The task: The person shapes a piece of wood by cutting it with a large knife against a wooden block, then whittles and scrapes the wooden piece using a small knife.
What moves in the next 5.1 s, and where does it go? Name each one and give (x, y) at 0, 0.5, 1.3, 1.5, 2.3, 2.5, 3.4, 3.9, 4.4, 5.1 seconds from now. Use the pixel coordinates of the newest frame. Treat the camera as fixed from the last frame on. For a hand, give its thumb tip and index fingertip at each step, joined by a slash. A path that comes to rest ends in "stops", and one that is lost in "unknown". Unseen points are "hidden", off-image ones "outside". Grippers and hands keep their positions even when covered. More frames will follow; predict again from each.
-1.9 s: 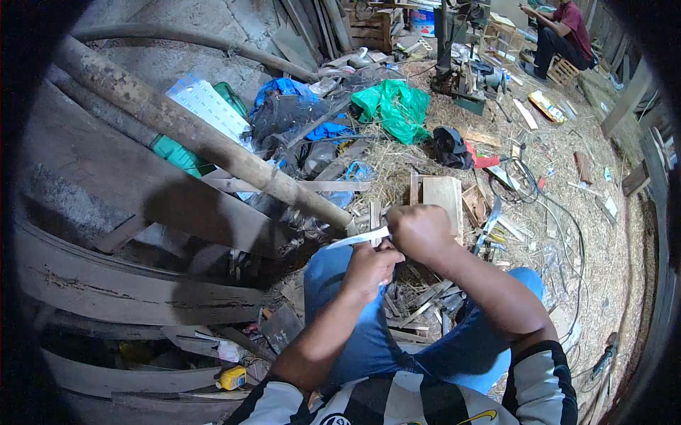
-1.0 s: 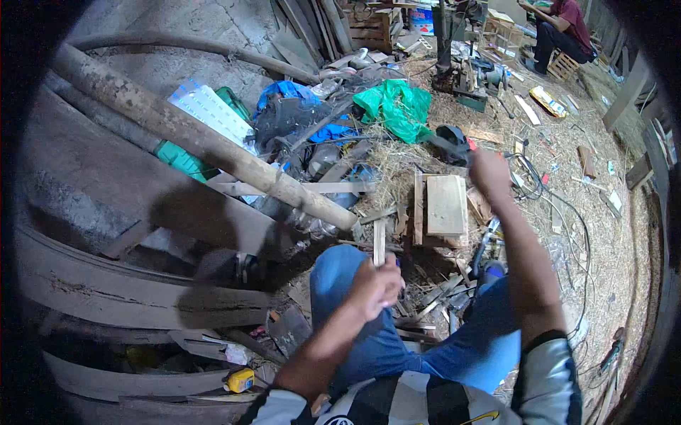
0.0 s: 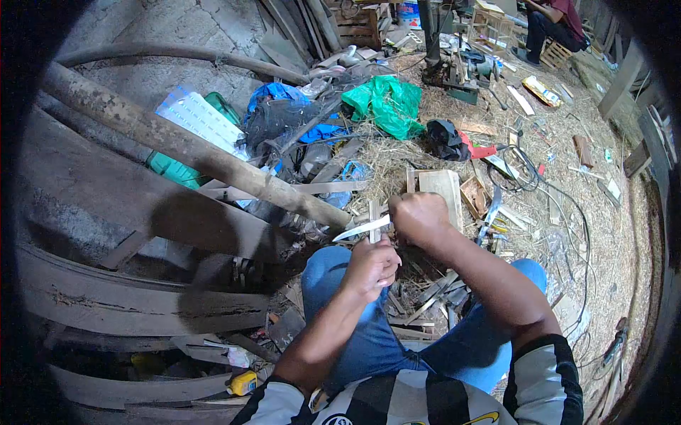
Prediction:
small knife: (376, 224) (372, 226) (379, 214) (444, 145) (397, 187) (414, 173) (464, 141) (377, 229) (403, 188) (388, 224)
thin wooden strip: (375, 234) (367, 239) (379, 232) (352, 249) (377, 232) (361, 238) (363, 256) (382, 243) (378, 247) (385, 239)
left hand: (398, 257)/(381, 252) (394, 258)/(375, 254) (399, 254)/(383, 247) (378, 271)/(358, 266) (402, 260)/(383, 256) (388, 261)/(368, 258) (390, 277)/(371, 272) (408, 264)/(390, 258) (402, 271)/(382, 268) (407, 267)/(388, 265)
right hand: (400, 213)/(403, 212) (397, 224)/(402, 219) (411, 197)/(413, 196) (462, 159)/(461, 161) (435, 183)/(435, 181) (439, 186)/(438, 187) (472, 157)/(472, 156) (401, 224)/(402, 222) (430, 196)/(429, 194) (417, 211)/(418, 209)

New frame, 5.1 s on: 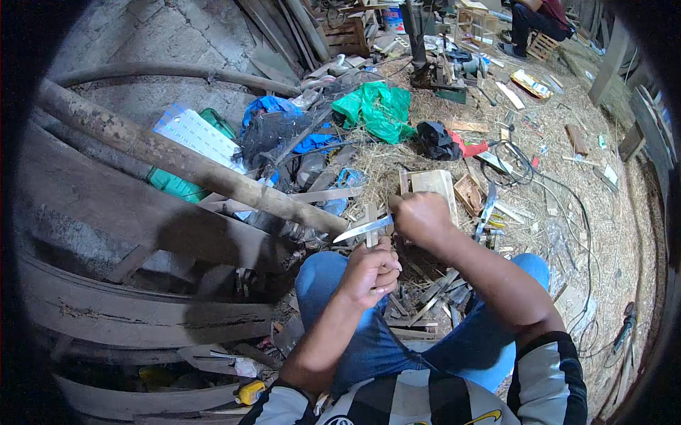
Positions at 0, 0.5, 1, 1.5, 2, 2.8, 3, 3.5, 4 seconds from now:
small knife: (378, 224) (373, 236) (398, 182) (369, 228) (432, 150) (378, 218) (440, 152) (370, 237) (410, 167)
thin wooden strip: (372, 237) (373, 242) (373, 243) (373, 244) (369, 258) (382, 241) (366, 260) (370, 243) (357, 248)
left hand: (396, 263)/(377, 262) (397, 265)/(379, 261) (398, 268)/(378, 264) (399, 266)/(381, 262) (397, 278)/(376, 279) (403, 261)/(388, 255) (391, 279)/(373, 277) (396, 264)/(377, 266) (387, 271)/(366, 270)
right hand: (405, 210)/(406, 208) (398, 226)/(401, 223) (427, 185)/(428, 187) (393, 222)/(397, 221) (448, 162)/(446, 164) (401, 210)/(403, 212) (458, 167)/(457, 168) (392, 228)/(395, 226) (433, 173)/(432, 173)

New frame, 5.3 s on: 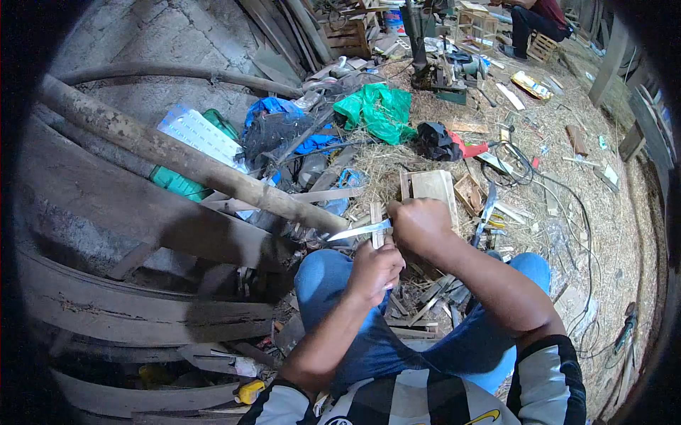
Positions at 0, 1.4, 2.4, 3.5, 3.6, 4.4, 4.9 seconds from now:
small knife: (375, 226) (379, 220) (379, 221) (383, 218) (382, 218) (380, 222) (442, 146)
thin wooden strip: (378, 237) (378, 240) (383, 246) (373, 244) (372, 243) (375, 248) (364, 269)
left hand: (403, 259)/(389, 254) (401, 263)/(388, 255) (406, 269)/(388, 265) (398, 270)/(379, 266) (396, 268)/(377, 265) (400, 274)/(380, 269) (392, 295)/(370, 292)
right hand: (398, 223)/(402, 221) (406, 208)/(409, 211) (402, 213)/(404, 213) (404, 209)/(405, 210) (404, 206)/(406, 208) (401, 212)/(403, 213) (456, 162)/(456, 163)

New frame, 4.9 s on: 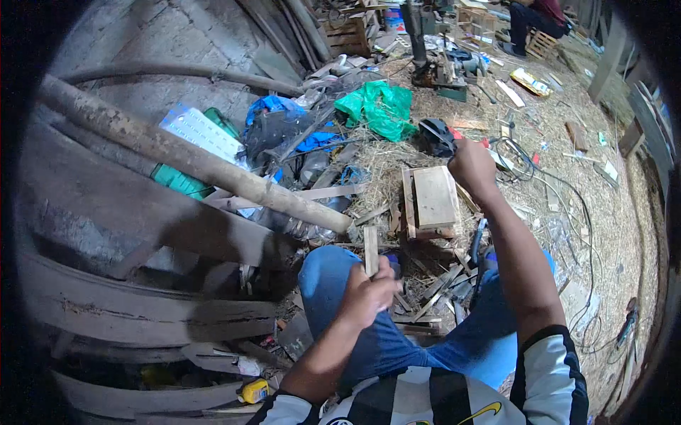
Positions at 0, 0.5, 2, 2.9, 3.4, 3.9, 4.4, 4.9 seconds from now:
small knife: (445, 141) (408, 173) (419, 163) (418, 176) (384, 217) (454, 143) (382, 222) (394, 216)
thin wooden strip: (371, 262) (370, 236) (404, 224) (388, 227) (385, 233) (388, 250) (385, 239) (385, 241)
left hand: (400, 287)/(378, 285) (389, 243)/(378, 253) (389, 231)/(411, 241) (375, 224)/(402, 224) (376, 222)/(398, 237) (378, 244)/(397, 263) (376, 232)/(395, 248) (378, 232)/(396, 249)
right hand: (459, 156)/(459, 157) (391, 191)/(393, 211) (410, 185)/(417, 196) (403, 181)/(417, 192) (406, 217)/(413, 213) (461, 160)/(464, 164) (407, 222)/(411, 222) (418, 210)/(421, 211)

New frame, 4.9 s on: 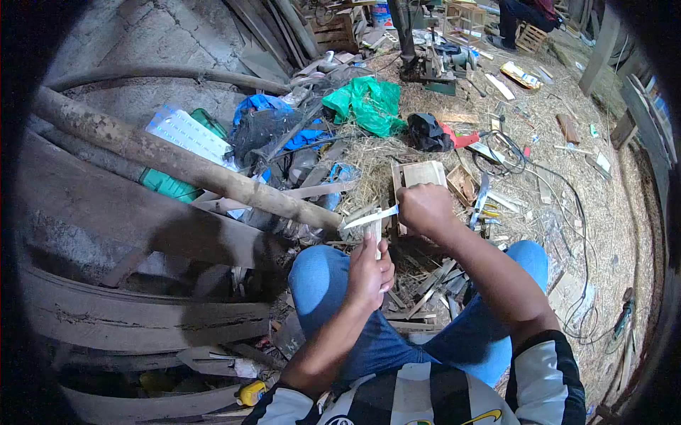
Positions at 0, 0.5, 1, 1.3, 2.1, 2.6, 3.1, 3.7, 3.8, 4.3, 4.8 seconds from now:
small knife: (384, 214) (380, 215) (371, 219) (378, 214) (366, 227) (429, 147) (373, 218) (383, 209) (363, 227) (378, 216) (367, 226)
thin wooden strip: (375, 240) (352, 249) (368, 239) (369, 240) (361, 244) (368, 247) (373, 241) (356, 248) (364, 246) (375, 239) (361, 254)
left hand: (367, 231)/(386, 248) (342, 240)/(362, 257) (360, 232)/(377, 252) (362, 232)/(379, 249) (353, 237)/(372, 255) (356, 242)/(377, 263) (365, 237)/(383, 254) (346, 244)/(366, 260) (357, 242)/(376, 256) (367, 235)/(382, 251) (350, 249)/(369, 266)
right hand: (408, 206)/(411, 208) (406, 215)/(408, 213) (394, 215)/(397, 213) (400, 210)/(402, 207) (392, 222)/(395, 220) (448, 157)/(450, 162) (398, 215)/(401, 214) (402, 212)/(407, 210) (388, 224)/(393, 220) (403, 213)/(405, 212) (390, 226)/(395, 222)

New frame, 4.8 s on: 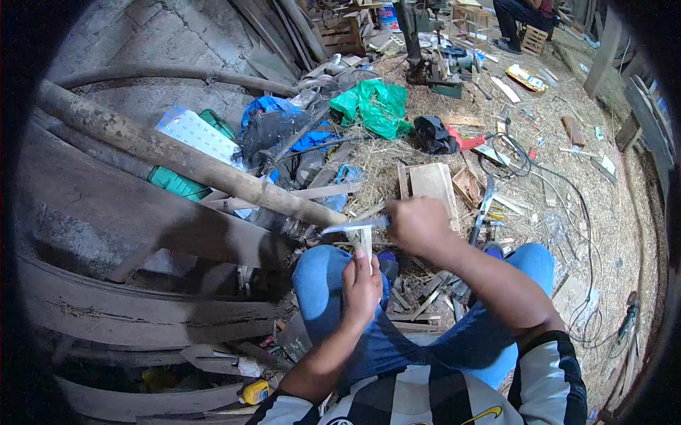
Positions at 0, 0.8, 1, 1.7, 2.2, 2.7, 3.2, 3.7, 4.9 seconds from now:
small knife: (372, 224) (388, 184) (393, 180) (400, 176) (394, 182) (389, 202) (383, 246) (395, 230) (395, 186)
thin wooden strip: (366, 252) (397, 239) (399, 240) (394, 245) (393, 245) (376, 240) (381, 237) (388, 232) (362, 222)
left hand: (356, 247)/(374, 263) (386, 239)/(412, 253) (388, 239)/(417, 249) (383, 238)/(405, 249) (385, 241)/(403, 245) (410, 262)/(387, 258) (410, 259)/(390, 257) (413, 257)/(394, 251) (388, 247)/(368, 243)
right hand: (396, 224)/(400, 221) (381, 202)/(397, 218) (384, 198)/(398, 217) (387, 193)/(388, 210) (381, 197)/(385, 215) (395, 220)/(408, 207) (401, 246)/(403, 233) (413, 225)/(416, 220) (412, 188)/(410, 188)

